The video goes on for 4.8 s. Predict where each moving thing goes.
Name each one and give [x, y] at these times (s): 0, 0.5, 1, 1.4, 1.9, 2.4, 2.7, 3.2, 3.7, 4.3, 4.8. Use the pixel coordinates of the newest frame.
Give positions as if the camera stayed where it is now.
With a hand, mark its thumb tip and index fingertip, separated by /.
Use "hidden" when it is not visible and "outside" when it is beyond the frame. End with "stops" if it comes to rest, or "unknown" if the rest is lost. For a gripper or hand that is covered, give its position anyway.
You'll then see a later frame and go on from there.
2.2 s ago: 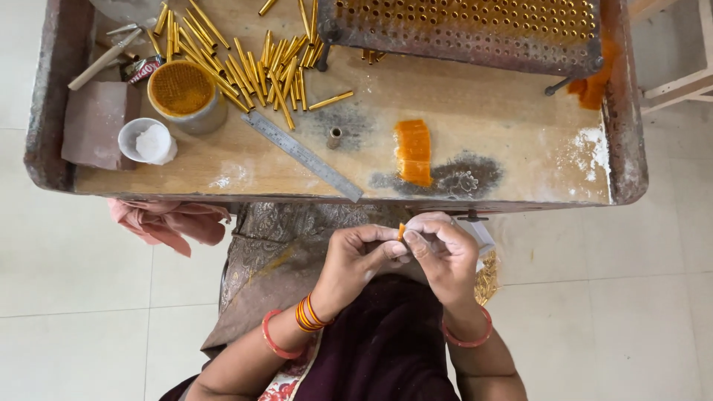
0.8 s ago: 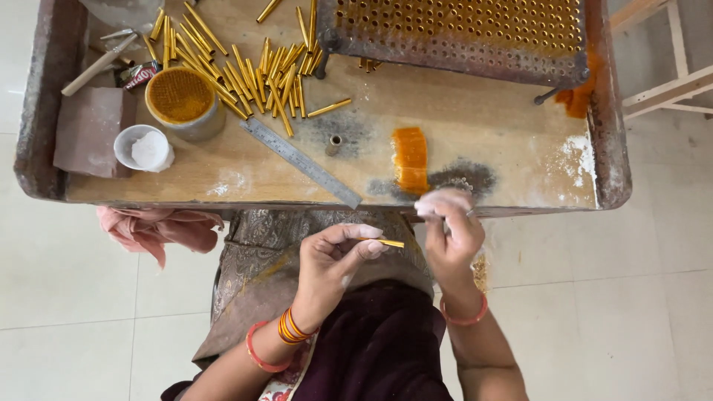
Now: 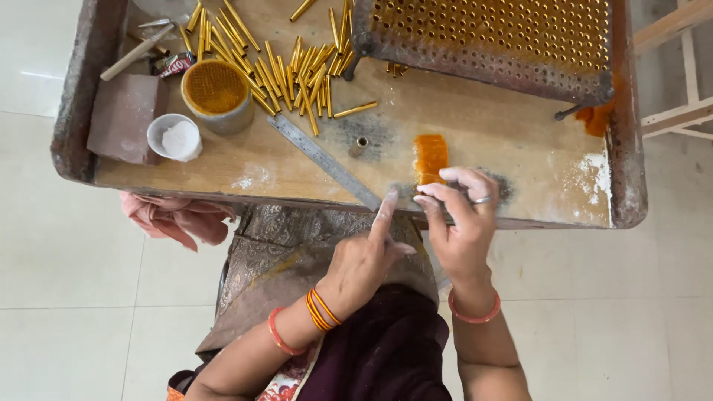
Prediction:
gold ferrule with orange bristles: [403, 201] [406, 174] [368, 140] [418, 170] [406, 172] [404, 170] [405, 165] [423, 240] [434, 248] [397, 242] [387, 246]
short gold ferrule tube: hidden hidden hidden hidden [367, 128] [372, 152] [346, 128] stops
small grey metal cylinder: [360, 146] [360, 146] [366, 143] [410, 172] [401, 174] stops
left hand: [402, 251]/[387, 194] [407, 278]/[409, 262] [346, 194]/[344, 179] [360, 120]/[371, 79] [357, 150]/[367, 138] [362, 164]/[363, 141] [374, 225]/[384, 227] [398, 230]/[432, 224] [416, 268]/[407, 239] [396, 251]/[401, 248] [379, 246]/[379, 229]
right hand: [425, 194]/[435, 187] [419, 174]/[428, 166] [359, 152]/[370, 129] [399, 179]/[418, 164] [392, 185]/[410, 172] [390, 183]/[404, 169] [387, 183]/[401, 169] [441, 241]/[443, 230] [455, 248]/[450, 238] [411, 260]/[419, 257] [391, 260]/[394, 242]

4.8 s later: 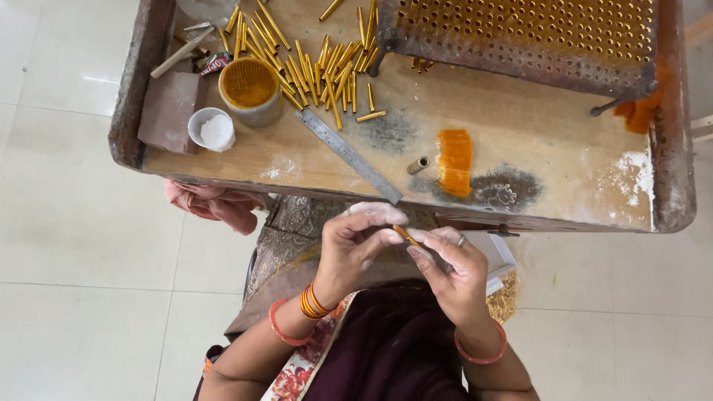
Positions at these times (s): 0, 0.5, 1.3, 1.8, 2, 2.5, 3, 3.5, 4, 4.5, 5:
gold ferrule with orange bristles: [407, 236] [405, 231] [409, 210] [411, 212] [408, 209] [508, 151] [535, 128] stops
short gold ferrule tube: [371, 116] [371, 116] [371, 116] [371, 116] [371, 116] [378, 106] [414, 112] [459, 221] [456, 225] [446, 224] [440, 204]
tuft of orange bristles: hidden hidden hidden hidden hidden hidden hidden hidden hidden [463, 160] [444, 233]
left hand: [399, 235]/[399, 219] [368, 207]/[376, 193] [379, 212]/[357, 186] [383, 221]/[397, 196] [382, 221]/[399, 195] [377, 125]/[373, 102] [398, 124]/[406, 102] [448, 233]/[456, 189] [446, 237]/[454, 186] [434, 246]/[444, 235] [430, 226]/[434, 210]
right hand: [411, 250]/[413, 232] [410, 243]/[411, 226] [404, 222]/[405, 204] [405, 220]/[408, 206] [406, 218]/[407, 203] [513, 164]/[525, 153] [469, 164]/[473, 155] [469, 168]/[473, 158] [470, 168]/[476, 161] [473, 168]/[480, 160] [449, 235]/[449, 226]

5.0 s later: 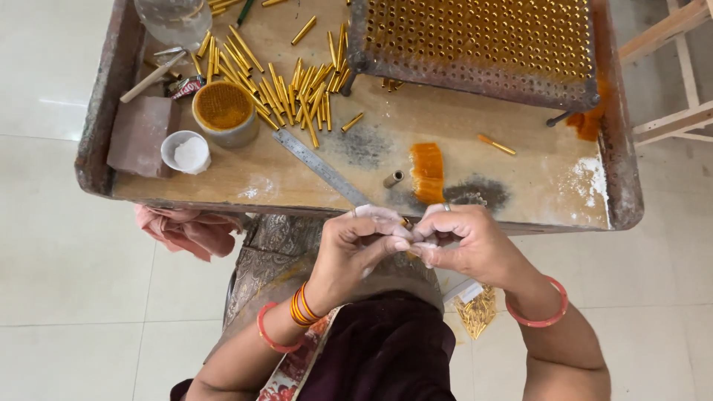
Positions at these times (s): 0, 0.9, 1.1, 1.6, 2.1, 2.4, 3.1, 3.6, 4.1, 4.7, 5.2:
short gold ferrule tube: [407, 226] [390, 245] [392, 247] [387, 243] [384, 239] [396, 240] [425, 244] [414, 243] [409, 175] [411, 181] [404, 177]
short gold ferrule tube: [352, 121] [352, 121] [352, 121] [352, 121] [352, 121] [352, 121] [352, 121] [352, 121] [352, 121] [353, 133] [355, 146]
left hand: [400, 246]/[402, 230] [379, 248]/[380, 233] [379, 248]/[382, 238] [380, 246]/[382, 238] [381, 248]/[374, 232] [388, 262]/[399, 269] [402, 264]/[395, 238] [401, 255]/[394, 245] [324, 194]/[316, 186] [353, 132]/[359, 110] [347, 162]/[363, 128]
right hand: [418, 254]/[418, 245] [423, 246]/[424, 241] [419, 247]/[421, 242] [396, 247]/[405, 229] [391, 237]/[396, 225] [399, 204]/[408, 198] [440, 242]/[437, 238] [430, 239]/[429, 235] [410, 176]/[422, 170] [394, 186]/[405, 171] [392, 189]/[405, 173]

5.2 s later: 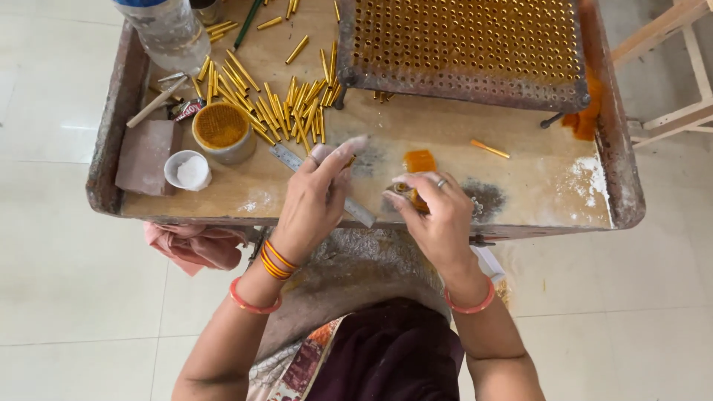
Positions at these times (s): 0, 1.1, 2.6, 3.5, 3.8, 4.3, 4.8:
short gold ferrule tube: [401, 187] [394, 190] [396, 257] [384, 255] [379, 244] [383, 235] [383, 235]
short gold ferrule tube: [350, 160] [345, 186] stops
left hand: [344, 176]/[356, 144] [376, 262]/[399, 270] [397, 275]/[400, 258] [349, 252]/[360, 234] [333, 244]/[326, 220] [356, 246]/[337, 217] [356, 246]/[337, 220]
right hand: [389, 199]/[401, 183] [386, 201]/[396, 176] [413, 271]/[420, 266] [385, 266]/[385, 251] [383, 256]/[384, 240] [383, 250]/[381, 232] [383, 249]/[381, 233]

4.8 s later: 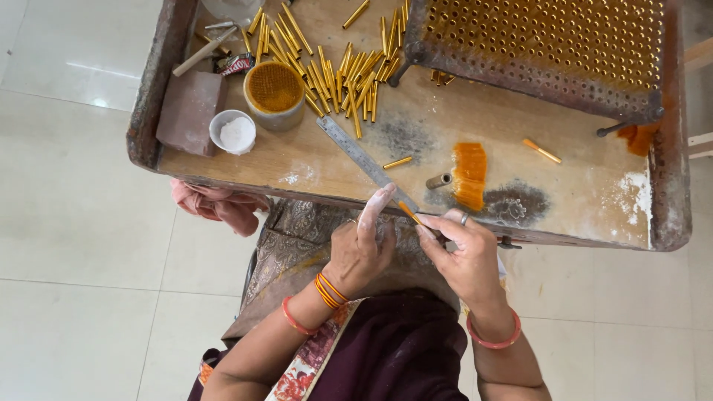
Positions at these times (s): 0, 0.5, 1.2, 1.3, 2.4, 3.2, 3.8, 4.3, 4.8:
short gold ferrule tube: [413, 217] [503, 196] [524, 155] stops
short gold ferrule tube: [398, 163] [398, 163] [463, 238] [465, 240] hidden [436, 217] [430, 233] stops
tuft of orange bristles: hidden hidden hidden hidden [480, 166] [440, 237] [469, 234] [452, 236] hidden
left hand: [389, 225]/[379, 194] [389, 195]/[393, 168] [455, 244]/[467, 214] [455, 246]/[470, 208] [425, 253]/[456, 235] [427, 222]/[434, 227] [417, 236]/[421, 225] [420, 234]/[424, 225] [423, 235]/[418, 223]
right hand: [420, 232]/[421, 214] [509, 203]/[518, 195] [483, 172]/[486, 163] [484, 173]/[487, 164] [487, 180]/[493, 166] [437, 260]/[453, 228] [467, 235]/[467, 230] [446, 234]/[451, 228] [437, 229]/[444, 215]

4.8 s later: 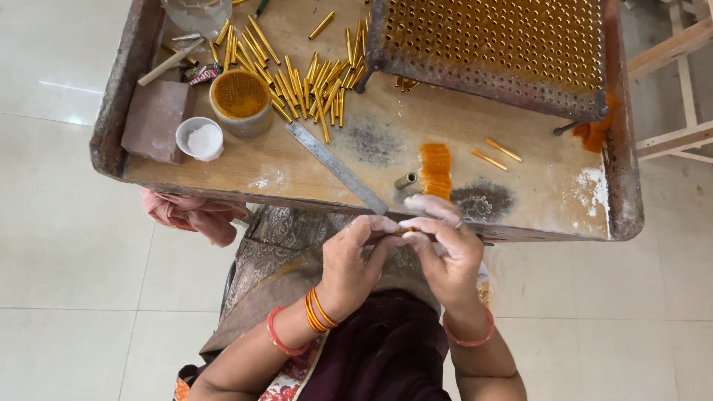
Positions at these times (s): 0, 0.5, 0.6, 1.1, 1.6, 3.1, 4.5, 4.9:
short gold ferrule tube: [402, 232] [432, 214] [437, 225] [422, 235] [416, 238] [402, 231] [406, 233] [430, 210]
left hand: [395, 237]/[390, 225] [398, 241]/[394, 222] [420, 253]/[410, 226] [414, 238]/[414, 208] [410, 248]/[416, 238] [388, 231]/[393, 224] [395, 239]/[388, 228] [373, 224]/[365, 205]
right hand: [408, 231]/[414, 217] [437, 212]/[440, 206] [449, 220]/[446, 217] [435, 234]/[439, 229] [450, 180]/[451, 171] [433, 252]/[441, 249] [409, 239]/[419, 226] [417, 204]/[425, 196]

